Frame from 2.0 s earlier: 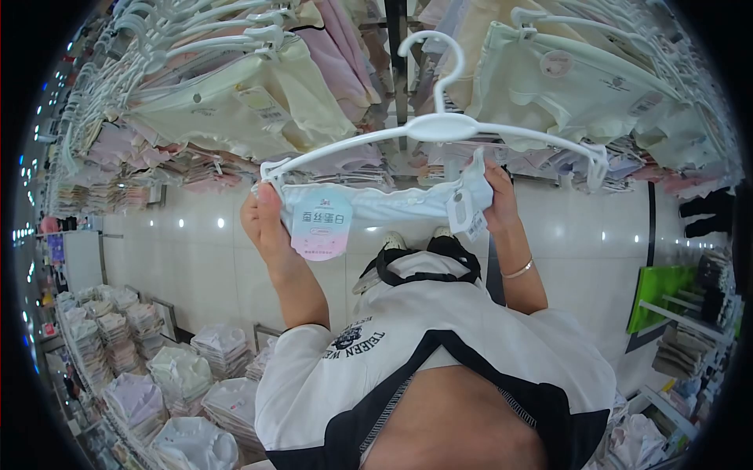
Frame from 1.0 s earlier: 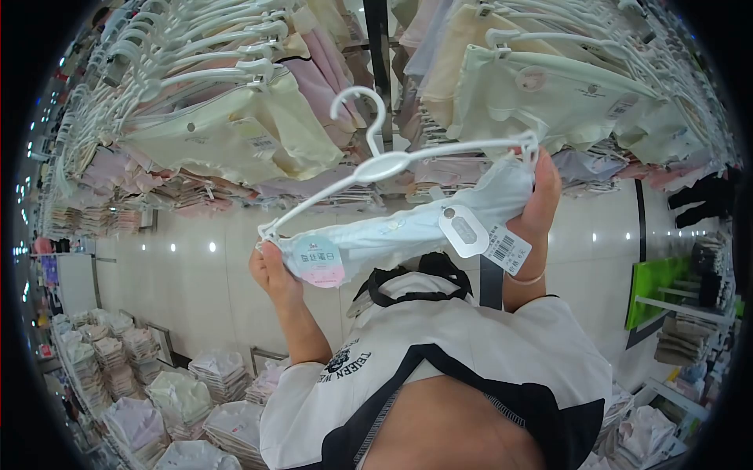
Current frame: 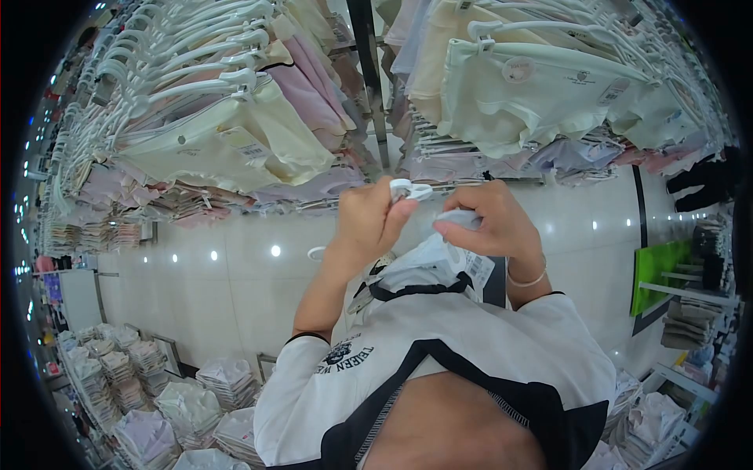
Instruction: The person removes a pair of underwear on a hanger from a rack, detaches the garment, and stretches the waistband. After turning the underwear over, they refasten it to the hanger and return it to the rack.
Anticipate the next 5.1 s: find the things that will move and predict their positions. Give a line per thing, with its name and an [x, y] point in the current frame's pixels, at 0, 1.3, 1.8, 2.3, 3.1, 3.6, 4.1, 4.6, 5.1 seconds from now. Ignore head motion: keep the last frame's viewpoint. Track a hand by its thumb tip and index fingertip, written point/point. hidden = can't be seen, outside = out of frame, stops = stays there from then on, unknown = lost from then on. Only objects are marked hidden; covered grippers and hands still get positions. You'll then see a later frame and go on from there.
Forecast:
white plastic clip hanger: [398, 194] [405, 215] [403, 217] [413, 219] [444, 215] [460, 216] [478, 172] [524, 167] [601, 168]
light blue underwear with tags: [429, 256] [430, 240] [424, 242] [433, 244] [462, 241] [468, 240] [498, 206] [535, 199] [553, 188]
left hand: [417, 203]/[400, 197] [419, 223]/[406, 221] [420, 231]/[402, 225] [431, 232]/[398, 225] [451, 226]/[428, 223] [468, 226]/[448, 223] [427, 199]/[400, 158] [392, 188]/[395, 179] [476, 197]/[462, 160]
right hand: [446, 221]/[454, 214] [451, 218]/[452, 216] [441, 217]/[443, 211] [444, 220]/[442, 213] [466, 223]/[471, 205] [457, 244]/[472, 225] [588, 183]/[575, 183] [625, 179]/[607, 193] [667, 178]/[655, 185]

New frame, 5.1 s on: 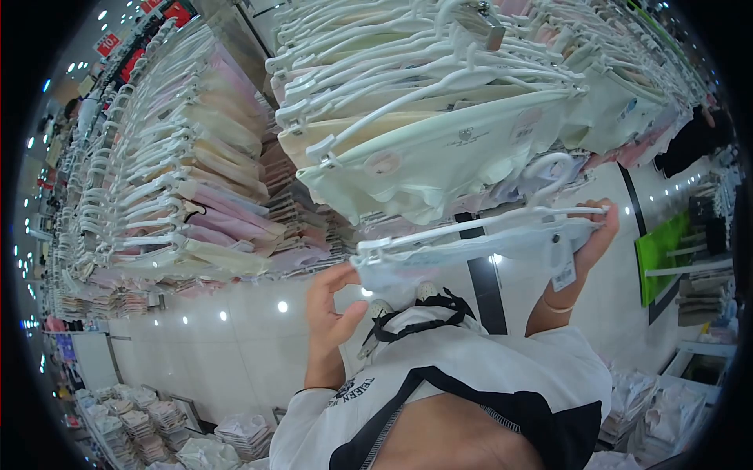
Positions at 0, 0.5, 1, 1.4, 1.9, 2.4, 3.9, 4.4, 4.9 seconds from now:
white plastic clip hanger: [526, 216] [615, 177] [675, 164] [642, 124] [643, 74] [590, 20] [597, 63] [602, 71] [661, 120]
light blue underwear with tags: [471, 253] [550, 209] [615, 173] [609, 156] [604, 104] [578, 66] [613, 104] [613, 111] [635, 152]
left hand: [362, 297]/[345, 267] [423, 251]/[419, 227] [359, 205]/[299, 189] [348, 178]/[303, 160] [335, 152]/[320, 130] [300, 147]/[309, 121] unknown
right hand: [613, 204]/[598, 217] [664, 211]/[650, 216] [706, 238]/[693, 228] [695, 200]/[679, 193] [697, 153]/[678, 144] [676, 65]/[659, 60] [671, 72]/[659, 72] [671, 86]/[656, 81] [720, 169]/[701, 163]

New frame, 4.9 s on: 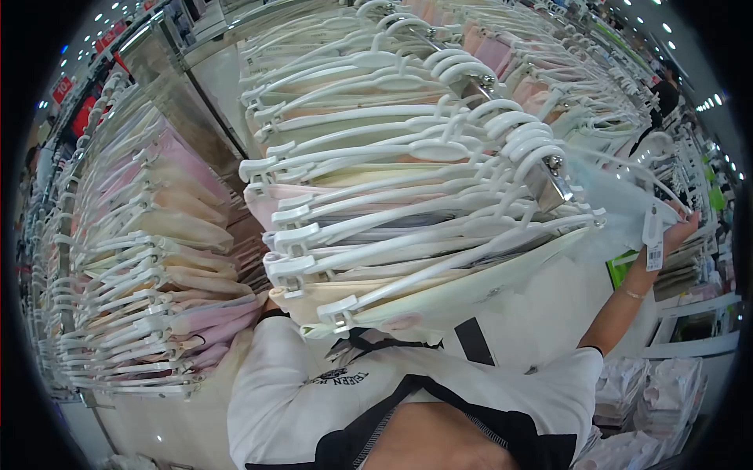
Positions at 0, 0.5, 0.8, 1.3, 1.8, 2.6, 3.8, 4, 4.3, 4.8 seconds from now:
white plastic clip hanger: [640, 173] [603, 146] [613, 142] [524, 64] [460, 98] hidden hidden hidden hidden hidden
light blue underwear with tags: [614, 206] [609, 185] [611, 179] [535, 105] hidden hidden hidden hidden hidden hidden
right hand: [694, 212]/[677, 210] [683, 158]/[668, 152] [690, 160]/[678, 155] [603, 64]/[587, 61] [533, 95]/[519, 104] [580, 251]/[572, 258] [533, 302]/[529, 281] [496, 334]/[489, 322] [434, 349]/[428, 350] [354, 374]/[349, 374]

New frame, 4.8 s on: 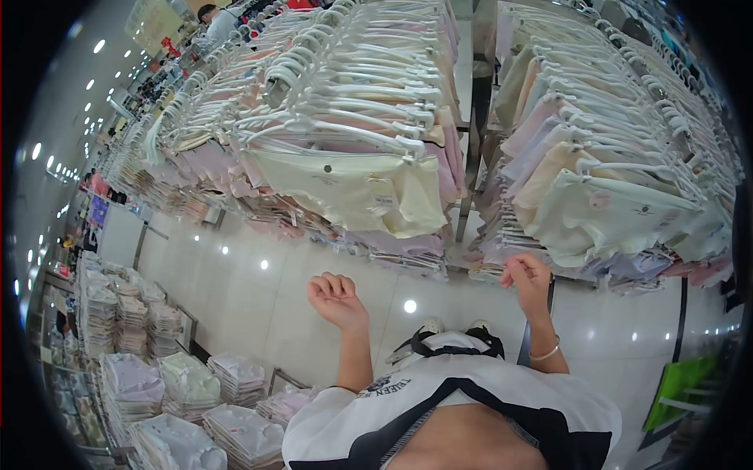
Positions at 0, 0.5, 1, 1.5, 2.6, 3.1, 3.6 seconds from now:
left hand: [306, 285]/[329, 298] [330, 257]/[345, 280] [340, 225]/[357, 246] [344, 225]/[342, 220] [321, 200]/[324, 177] [326, 197]/[331, 181] [331, 209]/[339, 207]
right hand: [512, 262]/[506, 262] [548, 248]/[539, 259] [521, 183]/[510, 204] [494, 133]/[494, 133] [424, 59]/[423, 61] [414, 52]/[411, 62] [417, 31]/[417, 40]

